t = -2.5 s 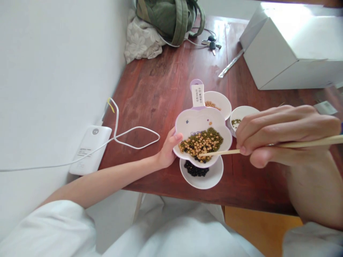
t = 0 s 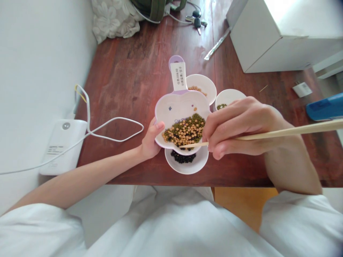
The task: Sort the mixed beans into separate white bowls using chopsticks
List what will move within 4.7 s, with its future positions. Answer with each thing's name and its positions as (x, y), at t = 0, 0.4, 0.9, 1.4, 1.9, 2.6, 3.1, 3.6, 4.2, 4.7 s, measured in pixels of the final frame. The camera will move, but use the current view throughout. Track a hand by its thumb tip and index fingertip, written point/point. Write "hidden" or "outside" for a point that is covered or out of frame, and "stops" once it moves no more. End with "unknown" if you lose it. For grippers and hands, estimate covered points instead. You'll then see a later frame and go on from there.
pair of wooden chopsticks: (253, 137) (253, 137) (247, 136) (245, 135) (244, 134) (243, 131) (243, 131) (242, 129) (241, 126) (237, 128)

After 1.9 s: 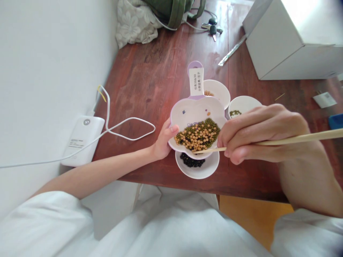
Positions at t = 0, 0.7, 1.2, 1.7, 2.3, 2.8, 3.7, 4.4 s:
pair of wooden chopsticks: (264, 143) (263, 140) (263, 140) (262, 138) (262, 136) (257, 137) (260, 138) (272, 142)
right hand: (229, 165)/(235, 161) (224, 157)/(234, 156) (222, 158)/(229, 157) unknown

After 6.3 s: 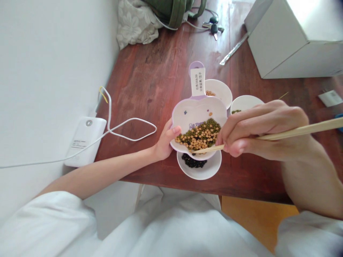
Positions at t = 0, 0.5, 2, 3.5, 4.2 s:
pair of wooden chopsticks: (263, 138) (271, 136) (261, 128) (259, 128) (267, 137)
right hand: (224, 149)/(233, 156) (244, 137)/(250, 146) (223, 138)/(231, 148) (221, 137)/(228, 147) (292, 123)/(253, 135)

